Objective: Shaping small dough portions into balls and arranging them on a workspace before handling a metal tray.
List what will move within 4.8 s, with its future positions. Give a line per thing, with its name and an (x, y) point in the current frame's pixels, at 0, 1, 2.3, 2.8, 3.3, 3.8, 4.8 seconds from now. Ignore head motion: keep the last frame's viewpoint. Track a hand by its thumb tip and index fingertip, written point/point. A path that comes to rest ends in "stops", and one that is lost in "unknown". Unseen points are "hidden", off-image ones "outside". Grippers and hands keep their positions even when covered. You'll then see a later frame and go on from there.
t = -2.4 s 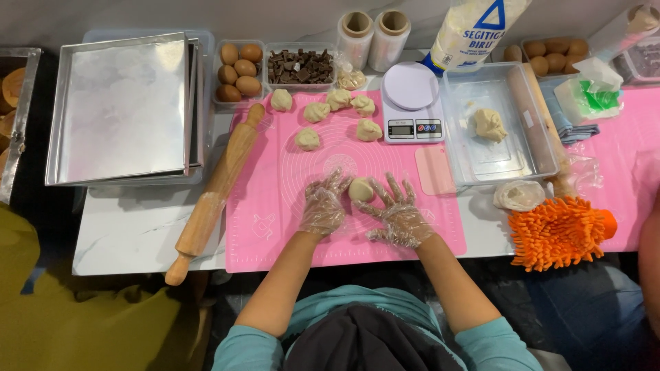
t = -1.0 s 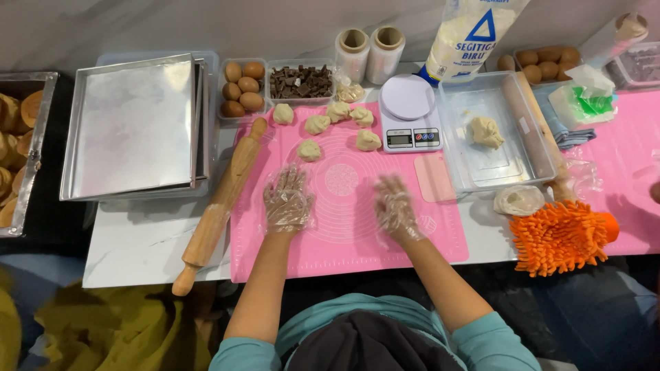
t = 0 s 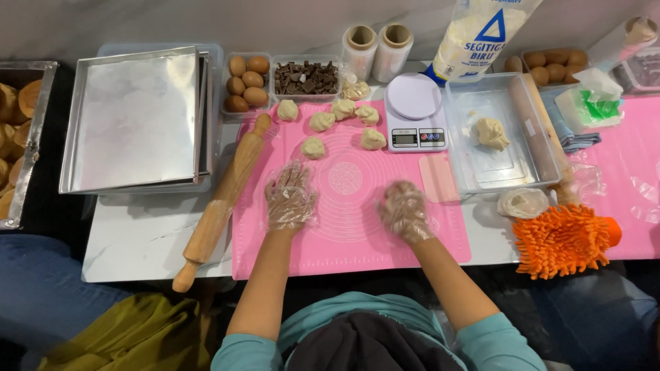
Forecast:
smooth round dough ball: hidden hidden (384, 217) (375, 196) (372, 198) stops
left hand: (314, 195)/(306, 169) (314, 196)/(306, 171) (314, 197)/(307, 174) (350, 201)/(343, 174) (366, 227)/(351, 181) (362, 229)/(356, 183) (351, 219)/(355, 182)
right hand: (395, 190)/(383, 186) (373, 205)/(372, 201) (382, 198)/(376, 196) (366, 218)/(391, 183) (360, 221)/(390, 180) (357, 219)/(363, 181) (357, 218)/(382, 177)

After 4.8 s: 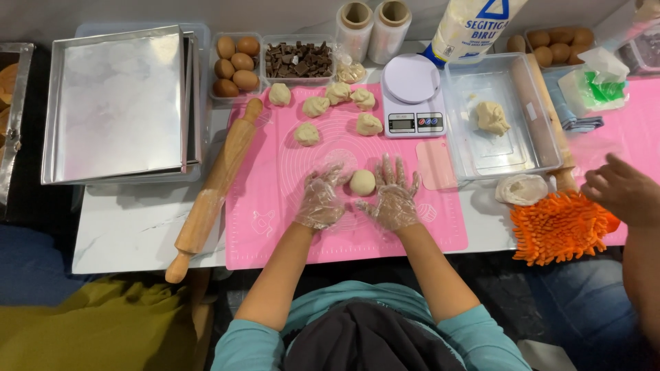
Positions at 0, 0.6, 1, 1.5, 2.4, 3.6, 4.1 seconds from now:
left hand: (346, 206)/(349, 167) (346, 206)/(346, 164) (341, 201)/(347, 172) (337, 194)/(344, 166) (335, 202)/(344, 177) (346, 201)/(346, 172) (343, 207)/(345, 166)
right hand: (352, 205)/(377, 162) (362, 196)/(374, 169) (358, 193)/(380, 164) (351, 189)/(365, 153) (365, 199)/(369, 166) (366, 202)/(379, 163) (356, 199)/(370, 159)

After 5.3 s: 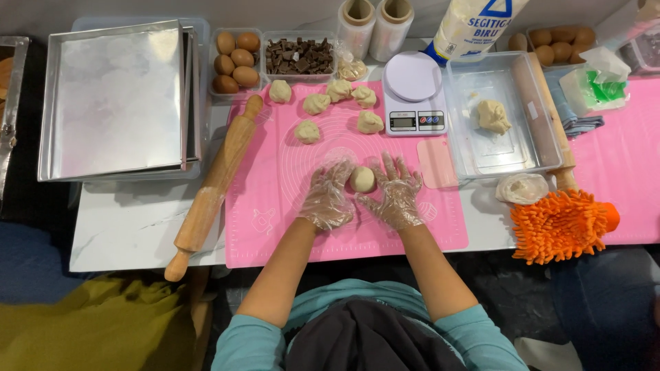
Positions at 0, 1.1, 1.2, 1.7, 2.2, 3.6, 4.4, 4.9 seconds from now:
left hand: (354, 203)/(352, 166) (349, 200)/(346, 167) (350, 204)/(347, 169) (352, 205)/(341, 166) (355, 206)/(345, 162) (350, 201)/(339, 155) (311, 186)/(305, 158) (308, 186)/(300, 159)
right hand: (357, 203)/(373, 168) (360, 199)/(370, 166) (356, 199)/(372, 165) (351, 210)/(377, 168) (357, 196)/(371, 157) (348, 215)/(346, 185) (370, 193)/(382, 178) (374, 179)/(384, 170)

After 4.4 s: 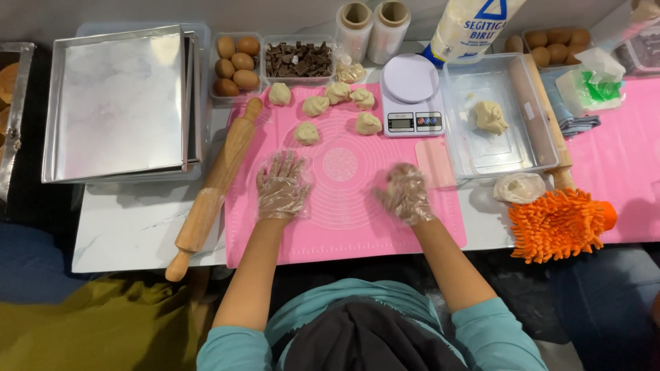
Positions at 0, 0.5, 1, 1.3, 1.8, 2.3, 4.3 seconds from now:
smooth round dough ball: hidden hidden (394, 181) (394, 179) hidden hidden (381, 199)
right hand: (367, 193)/(380, 178) (372, 178)/(382, 170) (386, 169)/(387, 155) (386, 168)/(386, 159) (363, 191)/(363, 176) (390, 180)/(379, 169) (364, 196)/(374, 185)

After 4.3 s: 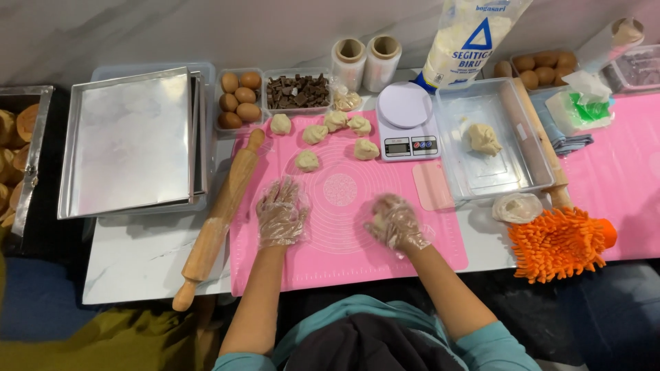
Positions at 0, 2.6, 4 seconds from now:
smooth round dough ball: (382, 222) (395, 199) hidden
right hand: (364, 220)/(374, 208) (373, 195)/(395, 184) (364, 208)/(359, 195)

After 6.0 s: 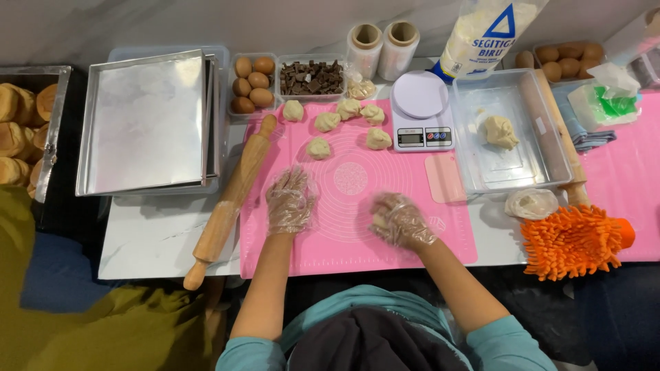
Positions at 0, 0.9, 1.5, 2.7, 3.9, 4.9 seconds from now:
right hand: (378, 190)/(372, 180) (380, 199)/(390, 186) (371, 215)/(368, 205) (368, 223)/(370, 205) (373, 223)/(376, 205) (378, 196)/(383, 183)

